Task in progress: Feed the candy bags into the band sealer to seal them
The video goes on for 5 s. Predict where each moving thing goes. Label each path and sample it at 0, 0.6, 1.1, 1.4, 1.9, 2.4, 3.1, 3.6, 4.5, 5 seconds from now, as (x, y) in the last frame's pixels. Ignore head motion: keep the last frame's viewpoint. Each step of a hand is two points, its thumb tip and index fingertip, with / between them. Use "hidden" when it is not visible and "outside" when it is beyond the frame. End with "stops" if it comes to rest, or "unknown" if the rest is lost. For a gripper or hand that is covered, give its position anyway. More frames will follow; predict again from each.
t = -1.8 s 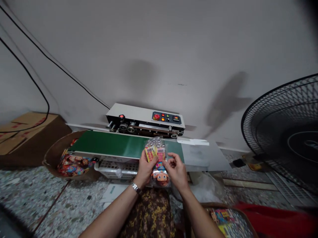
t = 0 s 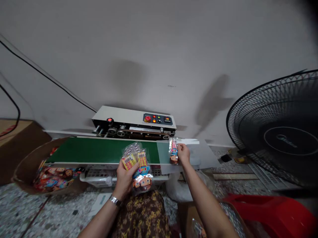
bunch of colorful candy bags: (138, 167) (140, 168) (138, 168) (140, 172) (143, 175) (144, 176) (144, 179) (140, 179) (143, 179) (139, 177)
pink cartoon candy bag: (173, 150) (160, 150) (124, 148) (124, 148) hidden hidden hidden hidden hidden hidden
yellow cartoon candy bag: hidden hidden (172, 152) (173, 149) (141, 144) (141, 144) hidden hidden hidden hidden
cartoon candy bag: hidden hidden hidden hidden hidden hidden (158, 155) (174, 151) (131, 149) (131, 149)
yellow cartoon candy bag: hidden hidden hidden hidden hidden hidden hidden hidden (158, 159) (173, 149)
left hand: (139, 164)/(132, 158) (141, 164)/(134, 159) (141, 165)/(135, 159) (142, 168)/(138, 161) (145, 170)/(143, 163) (146, 174)/(144, 164) (147, 174)/(144, 165) (141, 175)/(139, 167) (144, 172)/(142, 164) (141, 172)/(139, 166)
right hand: (179, 145)/(177, 146) (165, 144)/(165, 140) (175, 145)/(175, 146) (175, 142)/(175, 144) (154, 157)/(153, 158) (155, 156)/(153, 158) (161, 155)/(161, 154) (177, 144)/(176, 146) (163, 152)/(162, 153) (178, 143)/(177, 145)

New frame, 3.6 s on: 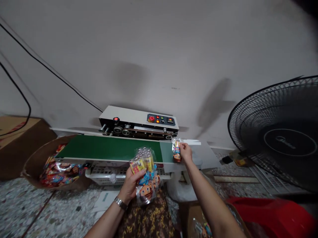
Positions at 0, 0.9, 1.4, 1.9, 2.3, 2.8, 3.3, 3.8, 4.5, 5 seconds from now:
bunch of colorful candy bags: (145, 175) (148, 174) (144, 173) (145, 171) (144, 170) (141, 170) (145, 170) (144, 170) (145, 168) (143, 169)
cartoon candy bag: (176, 150) (137, 146) (137, 146) hidden hidden hidden hidden hidden hidden hidden
yellow cartoon candy bag: hidden (162, 157) (175, 149) (155, 148) (155, 148) (155, 148) hidden hidden hidden hidden
yellow cartoon candy bag: hidden hidden hidden hidden (153, 165) (177, 151) (159, 150) (159, 150) (159, 150) hidden
yellow cartoon candy bag: hidden hidden hidden hidden hidden hidden hidden (174, 152) (154, 148) (154, 148)
left hand: (146, 171)/(144, 164) (149, 167)/(147, 161) (146, 168)/(144, 163) (145, 166)/(143, 160) (145, 166)/(142, 159) (142, 166)/(138, 161) (146, 166)/(142, 160) stops
right hand: (179, 144)/(179, 145) (167, 150)/(165, 151) (180, 143)/(179, 144) (165, 148)/(163, 147) (157, 155)/(155, 157) (182, 143)/(181, 145) (163, 146)/(162, 144) (179, 145)/(178, 147) (158, 152)/(157, 153) (179, 145)/(178, 147)

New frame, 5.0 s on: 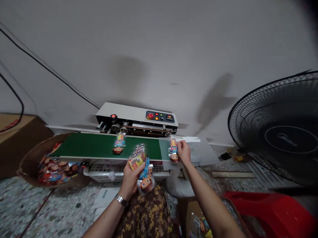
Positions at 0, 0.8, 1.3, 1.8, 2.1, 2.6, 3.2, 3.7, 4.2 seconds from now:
bunch of colorful candy bags: (142, 168) (146, 170) (148, 169) (147, 172) (145, 171) (148, 167) (148, 171) (149, 167) (147, 172)
cartoon candy bag: (173, 149) (148, 143) (148, 143) (148, 143) hidden hidden hidden hidden hidden
yellow cartoon candy bag: hidden hidden hidden (169, 150) (175, 147) (158, 146) (158, 146) (158, 146) hidden
pink cartoon candy bag: hidden hidden hidden hidden hidden hidden (175, 149) (161, 147) (161, 147)
left hand: (145, 165)/(141, 159) (148, 166)/(145, 158) (151, 167)/(149, 160) (150, 167)/(147, 161) (148, 167)/(146, 161) (149, 164)/(147, 158) (151, 163)/(149, 160) (150, 162)/(148, 157) (150, 164)/(147, 160)
right hand: (178, 143)/(177, 145) (154, 154)/(153, 154) (157, 152)/(154, 150) (175, 142)/(172, 143) (180, 139)/(178, 140) (164, 145)/(162, 142) (177, 142)/(176, 142) (165, 144)/(164, 140) unknown

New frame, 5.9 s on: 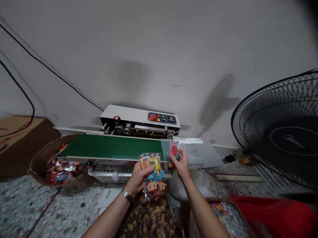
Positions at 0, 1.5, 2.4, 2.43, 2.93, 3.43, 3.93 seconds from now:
bunch of colorful candy bags: (153, 175) (147, 178) (153, 174) (153, 175) (154, 174) (150, 176) (148, 174)
pink cartoon candy bag: (173, 155) (172, 147) (110, 144) (110, 144) (110, 144) hidden hidden
pink cartoon candy bag: hidden hidden (166, 153) (165, 152) (163, 155) (179, 148) (166, 147)
left hand: (154, 167)/(154, 161) (150, 169)/(149, 163) (156, 166)/(154, 154) (156, 167)/(154, 153) (158, 165)/(158, 159) (153, 166)/(151, 163) (150, 165)/(149, 162)
right hand: (172, 154)/(177, 150) (174, 142)/(175, 139) (172, 152)/(170, 150) (171, 152)/(170, 150) (167, 154)/(167, 153) (180, 143)/(183, 142) (169, 142)/(172, 136)

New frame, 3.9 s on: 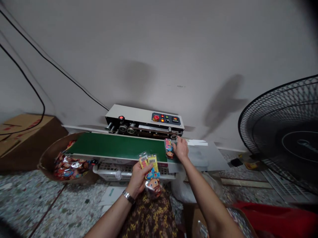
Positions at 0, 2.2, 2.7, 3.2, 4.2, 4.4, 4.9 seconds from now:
yellow cartoon candy bag: hidden hidden (170, 158) (160, 155) (138, 148) stops
cartoon candy bag: hidden hidden (139, 186) (148, 177) (157, 168) (157, 172) (181, 150)

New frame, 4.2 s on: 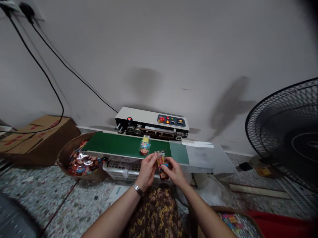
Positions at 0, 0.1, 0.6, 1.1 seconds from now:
cartoon candy bag: (162, 165) (162, 168) (185, 151) (174, 149)
left hand: (158, 155)/(159, 155) (158, 156)/(158, 155) (156, 162)/(154, 156) (157, 168)/(155, 162)
right hand: (162, 166)/(162, 161) (162, 166)/(162, 160) (186, 147)/(190, 145) (179, 143)/(183, 138)

